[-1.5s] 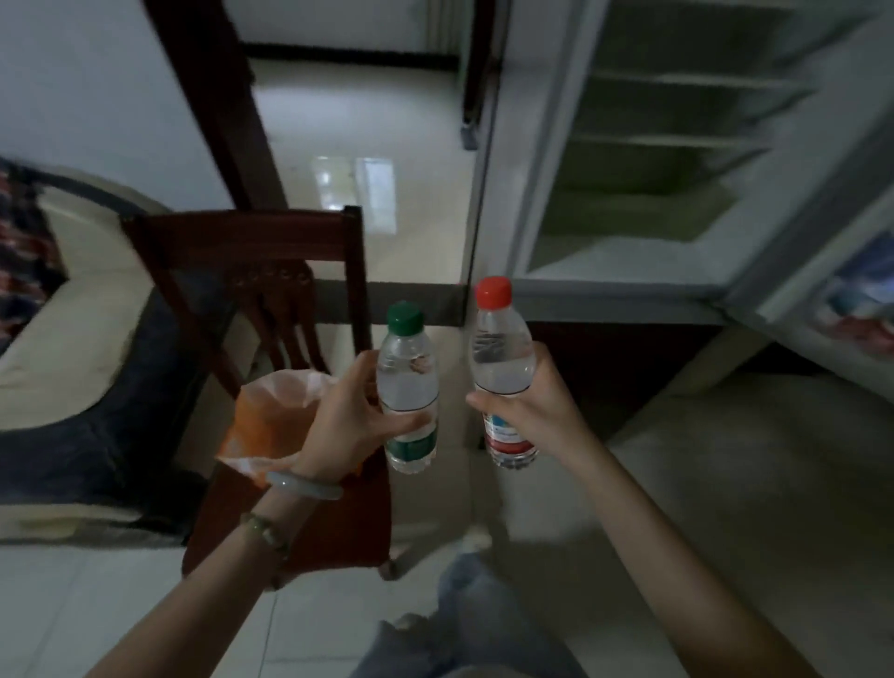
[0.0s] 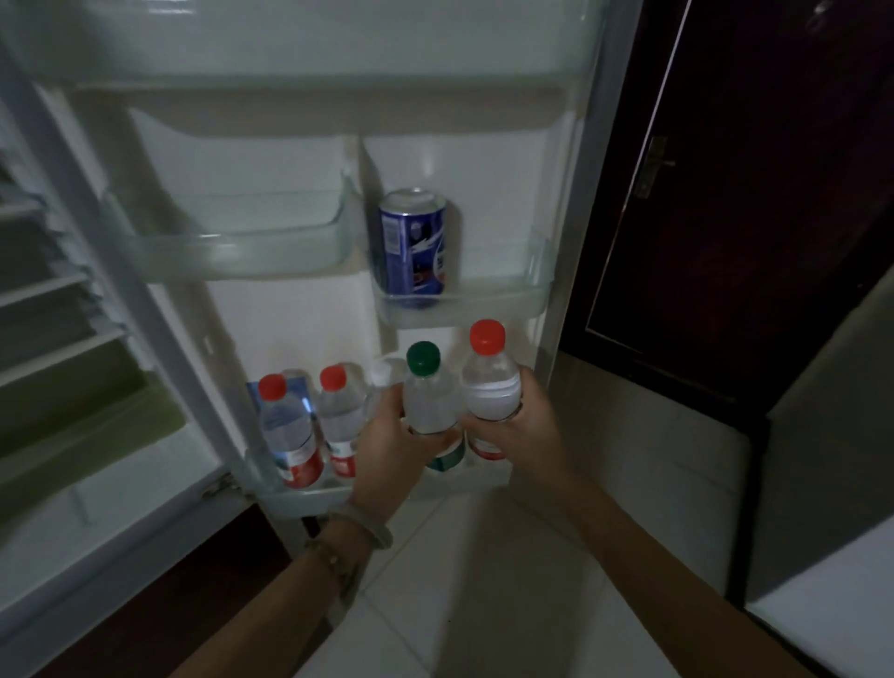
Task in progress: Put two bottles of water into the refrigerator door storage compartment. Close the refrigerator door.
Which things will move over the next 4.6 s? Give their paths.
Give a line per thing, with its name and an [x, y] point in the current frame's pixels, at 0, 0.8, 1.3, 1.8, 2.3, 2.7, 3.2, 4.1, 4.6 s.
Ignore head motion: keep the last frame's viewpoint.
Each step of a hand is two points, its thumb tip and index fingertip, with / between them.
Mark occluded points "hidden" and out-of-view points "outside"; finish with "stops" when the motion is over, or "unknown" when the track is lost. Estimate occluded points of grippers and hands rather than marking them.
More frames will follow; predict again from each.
green-capped water bottle: [434, 408] [429, 419] [423, 425] [408, 431] [408, 431] [408, 431] [408, 431] [408, 431] hidden
red-capped water bottle with blue and red label: [490, 391] [479, 403] [474, 411] [468, 423] [468, 423] [468, 423] [468, 423] [468, 423] hidden
dark red refrigerator door: [356, 231] [356, 231] [356, 231] [356, 231] [380, 258] [384, 259] [401, 288] [223, 654] outside
left hand: [463, 423]/[425, 388] [470, 409]/[437, 393] [457, 422]/[409, 388] [455, 448]/[428, 402] [526, 492]/[507, 444] [530, 497]/[509, 448] [511, 573]/[505, 507] outside outside
right hand: [459, 420]/[484, 375] [459, 417]/[479, 383] [465, 431]/[483, 384] [507, 420]/[501, 394] [553, 456]/[539, 412] [567, 453]/[555, 402] [597, 527]/[589, 455] outside outside

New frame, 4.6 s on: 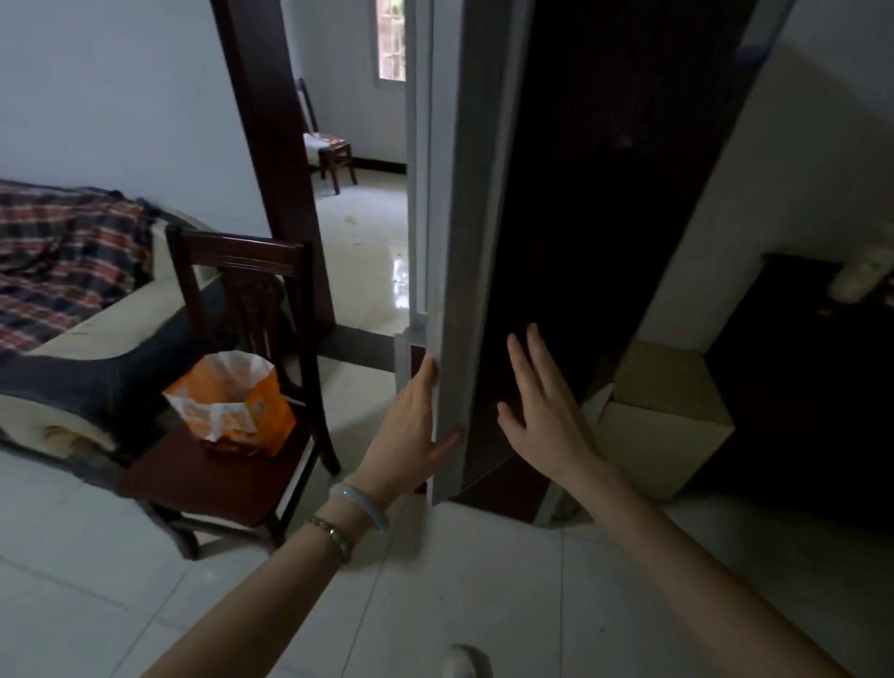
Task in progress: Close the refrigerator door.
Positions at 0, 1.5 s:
dark red refrigerator door: [580, 217] [546, 156]
left hand: [468, 423]/[433, 347] [415, 237]/[391, 213]
right hand: [498, 401]/[513, 335] [457, 255]/[457, 213]

